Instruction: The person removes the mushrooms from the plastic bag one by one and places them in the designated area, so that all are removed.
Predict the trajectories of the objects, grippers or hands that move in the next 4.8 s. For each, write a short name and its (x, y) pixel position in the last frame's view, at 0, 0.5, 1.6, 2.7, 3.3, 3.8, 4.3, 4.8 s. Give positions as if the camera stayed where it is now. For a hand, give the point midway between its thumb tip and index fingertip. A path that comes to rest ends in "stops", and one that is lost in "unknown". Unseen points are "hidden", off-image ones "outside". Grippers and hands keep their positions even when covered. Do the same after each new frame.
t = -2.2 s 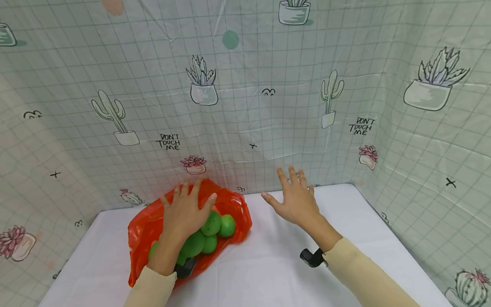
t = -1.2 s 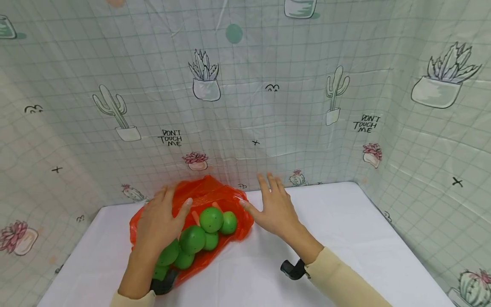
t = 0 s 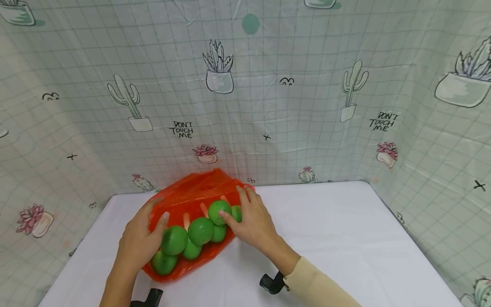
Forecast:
green-capped toy mushroom: (219, 212) (219, 212) (220, 211) (220, 212) (221, 210) (219, 210) (219, 206) (238, 189)
left hand: (169, 204) (166, 215) (163, 217) (158, 218) stops
right hand: (232, 198) (224, 204) (223, 206) (224, 209) (225, 207) (224, 208) (225, 203) (244, 190)

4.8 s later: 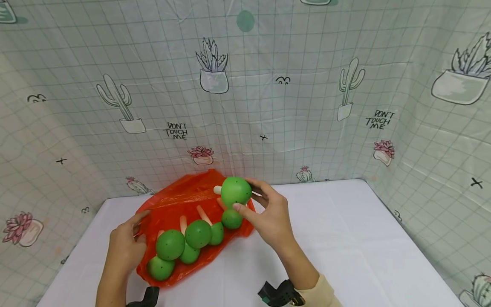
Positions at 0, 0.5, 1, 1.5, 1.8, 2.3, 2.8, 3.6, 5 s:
green-capped toy mushroom: (235, 192) (259, 183) (266, 194) (267, 201) (269, 207) (268, 210) (268, 212) (271, 211) (284, 213)
right hand: (241, 192) (264, 184) (269, 193) (271, 201) (274, 210) (273, 215) (271, 214) (272, 209) (246, 198)

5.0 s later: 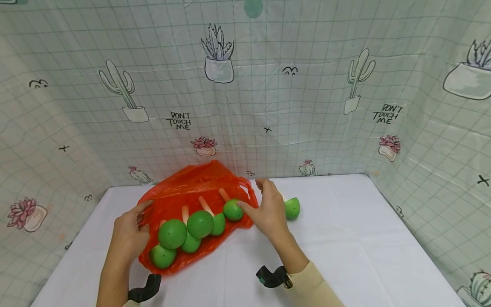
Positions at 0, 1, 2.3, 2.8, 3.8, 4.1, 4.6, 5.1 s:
green-capped toy mushroom: (200, 224) (200, 224) (200, 225) (200, 223) (193, 215) (204, 203) (237, 180) (270, 167)
right hand: (249, 191) (211, 212) (205, 220) (204, 219) (201, 212) (212, 202) (244, 181) (276, 170)

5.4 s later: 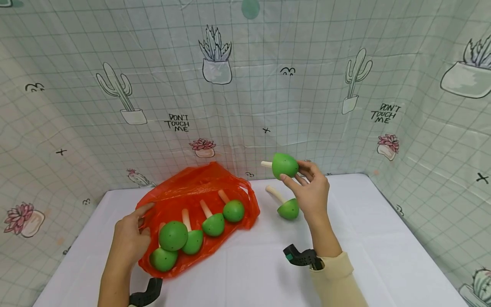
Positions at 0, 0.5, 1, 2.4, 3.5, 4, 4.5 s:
green-capped toy mushroom: (284, 166) (297, 173) (300, 181) (305, 195) stops
right hand: (290, 169) (302, 175) (306, 183) (310, 194) (314, 182) (286, 177) (240, 187)

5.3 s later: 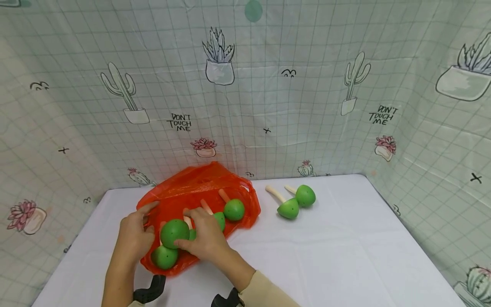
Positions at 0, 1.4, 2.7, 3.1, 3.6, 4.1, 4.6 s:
green-capped toy mushroom: (175, 234) (175, 232) (203, 196) (238, 182) (264, 177) (270, 186) (270, 196)
right hand: (183, 224) (179, 228) (210, 196) (245, 181) (268, 178) (274, 185) (273, 195)

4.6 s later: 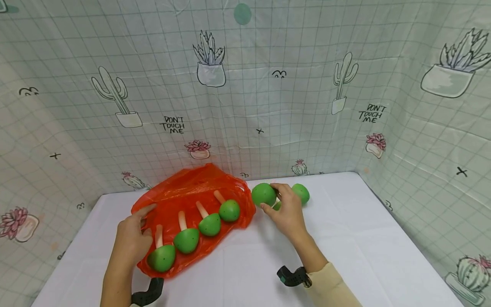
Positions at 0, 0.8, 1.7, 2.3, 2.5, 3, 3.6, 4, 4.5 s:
green-capped toy mushroom: (264, 195) (265, 207) (268, 216) stops
right hand: (267, 195) (268, 206) (273, 219) (275, 223) (274, 222) (276, 215) (256, 207) (241, 210) (225, 213)

